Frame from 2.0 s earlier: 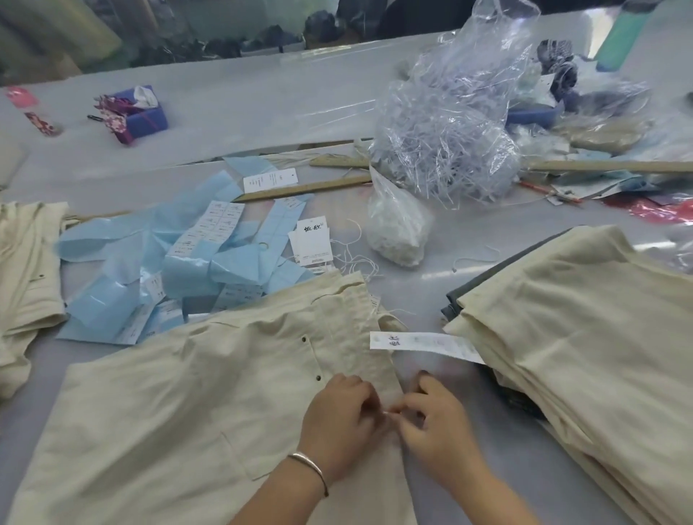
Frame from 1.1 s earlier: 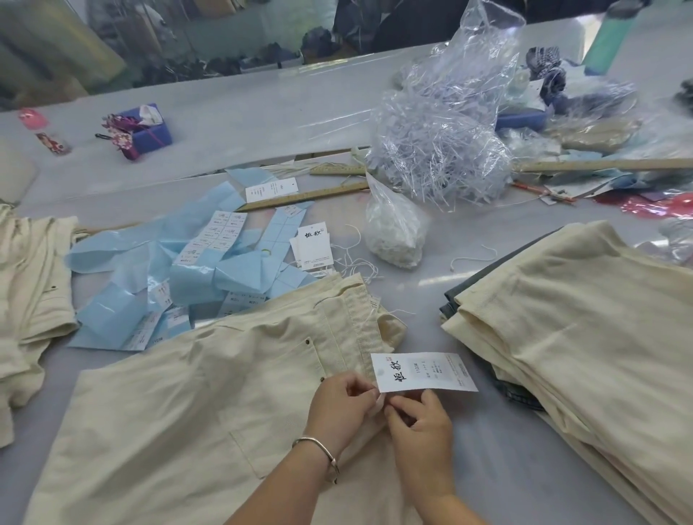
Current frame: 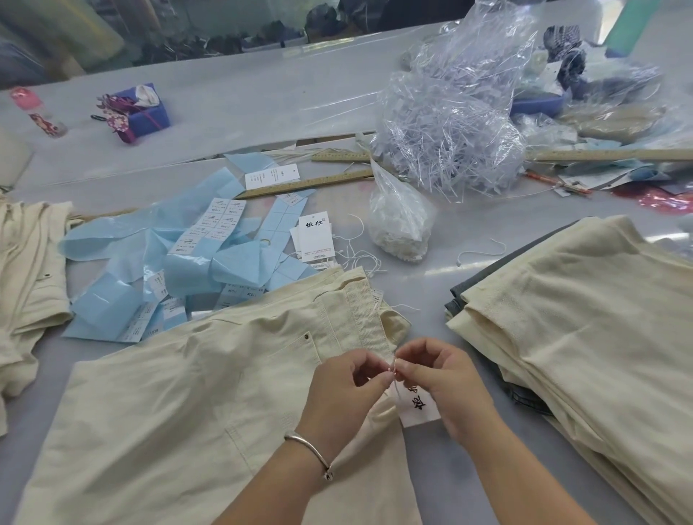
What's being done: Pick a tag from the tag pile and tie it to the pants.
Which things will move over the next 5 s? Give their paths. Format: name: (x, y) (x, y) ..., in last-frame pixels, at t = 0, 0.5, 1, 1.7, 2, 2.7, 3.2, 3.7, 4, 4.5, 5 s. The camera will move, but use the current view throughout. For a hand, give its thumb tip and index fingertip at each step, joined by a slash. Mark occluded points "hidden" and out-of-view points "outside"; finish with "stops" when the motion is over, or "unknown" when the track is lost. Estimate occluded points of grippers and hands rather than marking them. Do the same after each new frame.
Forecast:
beige pants: (227, 413) (227, 413) (227, 413) (227, 413) (227, 413) (227, 413) (212, 450) (211, 447) (190, 466) (180, 490) (228, 456)
white hang tag: (417, 401) (430, 394) (433, 395) (432, 394) (431, 394) (423, 407) (423, 407) (423, 407) (423, 407) (394, 479) (412, 451)
left hand: (390, 374)/(393, 375) (395, 380)/(392, 386) (389, 375)/(390, 383) (387, 374)/(387, 381) (390, 375)/(391, 382) (357, 373)/(341, 390) outside/(226, 418) (247, 513)/(275, 457) (189, 509)/(236, 460) outside/(245, 511) (101, 478)/(24, 500)
right hand: (395, 367)/(395, 361) (397, 377)/(391, 373) (396, 382)/(392, 376) (395, 383)/(394, 380) (394, 379)/(391, 375) (398, 356)/(396, 346) (373, 320)/(369, 295) (417, 280)/(398, 256) (369, 297)/(389, 323) (323, 325)/(313, 319) (334, 358)/(391, 339)

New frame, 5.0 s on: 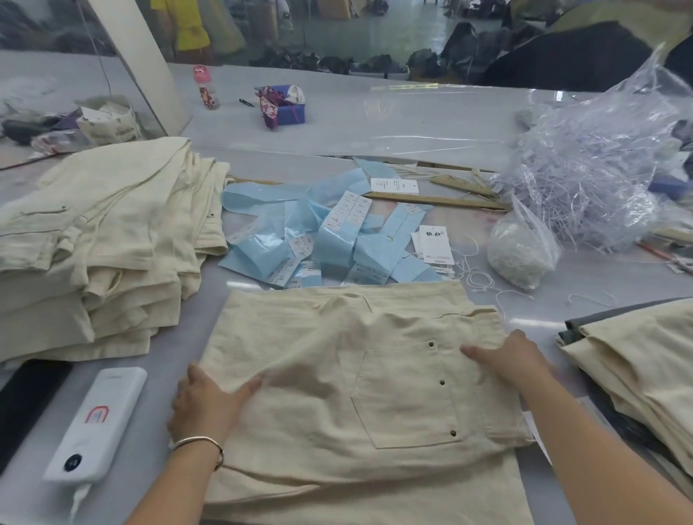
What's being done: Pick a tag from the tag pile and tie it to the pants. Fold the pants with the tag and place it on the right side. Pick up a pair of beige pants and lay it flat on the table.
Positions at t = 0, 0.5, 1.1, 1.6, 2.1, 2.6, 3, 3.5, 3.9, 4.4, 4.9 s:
beige pants: (363, 395) (362, 413) outside outside outside outside hidden hidden hidden hidden hidden
white hang tag: (547, 433) (561, 521) outside outside outside hidden hidden hidden hidden hidden hidden
beige pants: (92, 200) (92, 200) (92, 200) (92, 200) (92, 200) (92, 200) (92, 200) (59, 188) (34, 200) (79, 235) (44, 253)
left hand: (262, 379)/(198, 377) (249, 354)/(268, 353) outside outside outside (540, 327)/(562, 325) (83, 250)/(72, 240) (70, 209)/(69, 200) (78, 220)/(54, 243) outside/(23, 213) outside
right hand: (460, 345)/(507, 346) (478, 415)/(478, 395) outside outside outside outside (225, 286)/(237, 293) (125, 239)/(135, 241) (86, 170)/(100, 201) (122, 145)/(82, 176) (61, 154)/(53, 159)

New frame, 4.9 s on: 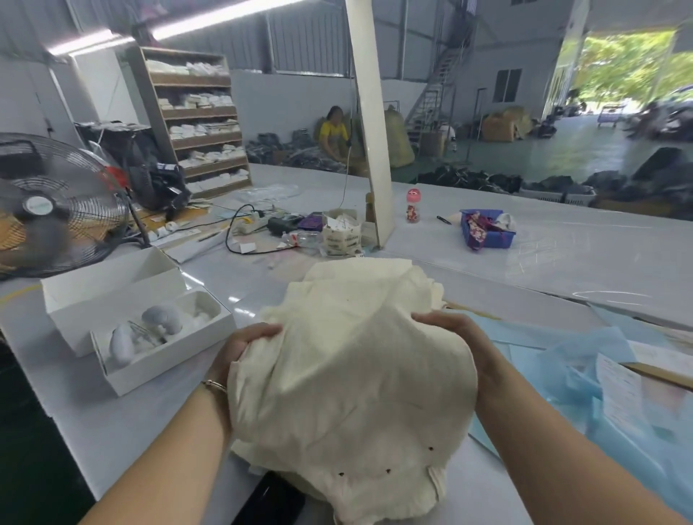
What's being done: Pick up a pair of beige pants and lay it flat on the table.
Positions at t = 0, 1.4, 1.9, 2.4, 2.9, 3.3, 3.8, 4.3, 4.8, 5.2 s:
beige pants: (352, 395) outside outside outside outside outside outside outside outside outside

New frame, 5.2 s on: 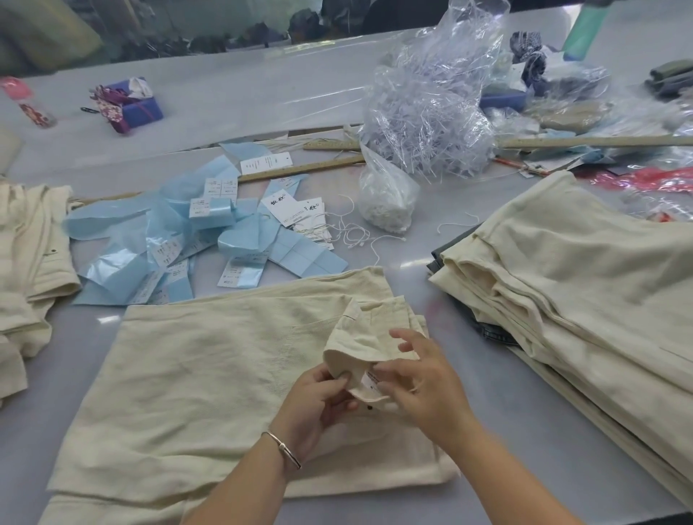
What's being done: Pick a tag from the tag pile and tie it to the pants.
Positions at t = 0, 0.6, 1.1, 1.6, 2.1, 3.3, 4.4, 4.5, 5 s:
beige pants: (254, 390) (256, 394) (268, 344) stops
blue sticker backing strip: (119, 275) (119, 275) (119, 275) (119, 275) (109, 262) (90, 255) (103, 268) (114, 270) (114, 270)
small white size sticker: hidden hidden hidden hidden (88, 231) (45, 218) (90, 209) (112, 225) (240, 268)
left hand: (354, 379)/(363, 369) (364, 400)/(361, 379) (256, 358)/(260, 350) (74, 281)/(75, 281) (81, 251)/(80, 237) (17, 206)/(46, 205) (51, 232)/(38, 243) (62, 218)/(73, 221) (235, 270)/(229, 275)
right hand: (375, 384)/(372, 370) (379, 377)/(371, 367) (277, 334)/(278, 333) (127, 284)/(135, 294) (117, 242)/(108, 238) (38, 210)/(33, 198) (93, 192)/(91, 189) (120, 207)/(115, 204) (253, 248)/(249, 248)

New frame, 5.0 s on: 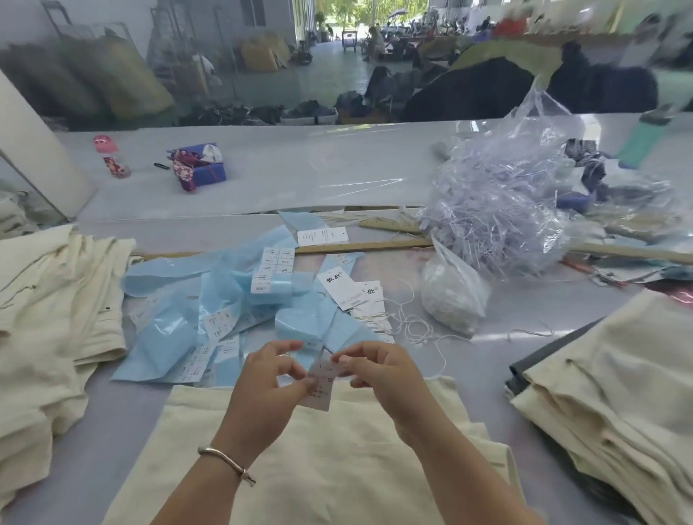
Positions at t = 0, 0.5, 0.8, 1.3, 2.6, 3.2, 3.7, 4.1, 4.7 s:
small white size sticker: (321, 381) (331, 348) (323, 334) (287, 280) (209, 393) (282, 417) (238, 429) (256, 441) (339, 435)
white hang tag: (342, 288) (342, 288) (339, 287) (344, 272) outside outside outside outside outside
left hand: (311, 378)/(307, 387) (329, 367)/(330, 361) (321, 350)/(324, 344) (317, 314)/(291, 282) outside/(241, 372) outside/(305, 410) outside/(254, 420) outside/(279, 437) outside/(361, 422)
right hand: (340, 360)/(335, 359) (389, 304)/(386, 298) (344, 296)/(362, 282) (352, 279)/(354, 274) outside outside outside/(388, 493) outside/(407, 497) outside/(402, 484)

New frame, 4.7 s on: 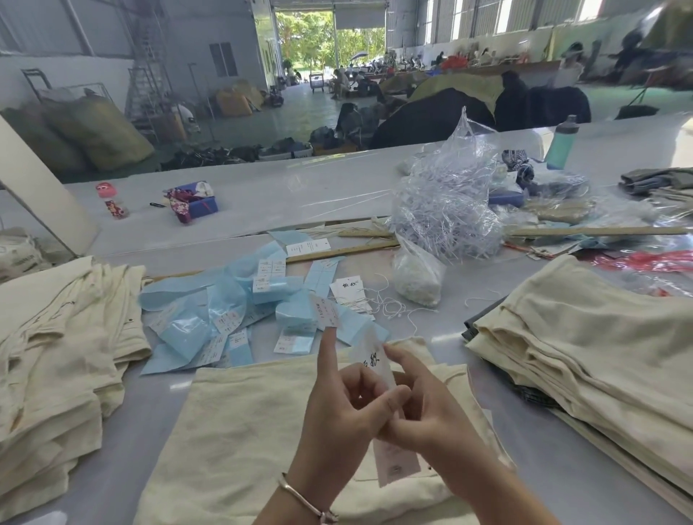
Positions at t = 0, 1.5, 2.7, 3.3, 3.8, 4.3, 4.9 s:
small white size sticker: (326, 313) (369, 358) (375, 364) (384, 387) (390, 420) (371, 423) (350, 395)
white hang tag: (384, 409) (380, 379) (378, 366) (385, 389) (388, 426) (373, 425) (351, 391)
left hand: (409, 396)/(339, 310) (382, 381)/(369, 364) (388, 377)/(318, 304) (391, 419)/(377, 385) (404, 413)/(401, 405) (384, 385)/(366, 419) (346, 372)/(353, 376)
right hand: (369, 421)/(367, 345) (381, 419)/(377, 346) (360, 416)/(385, 337) (387, 371)/(393, 326) (390, 367)/(390, 340) (397, 381)/(386, 366) (413, 334)/(406, 330)

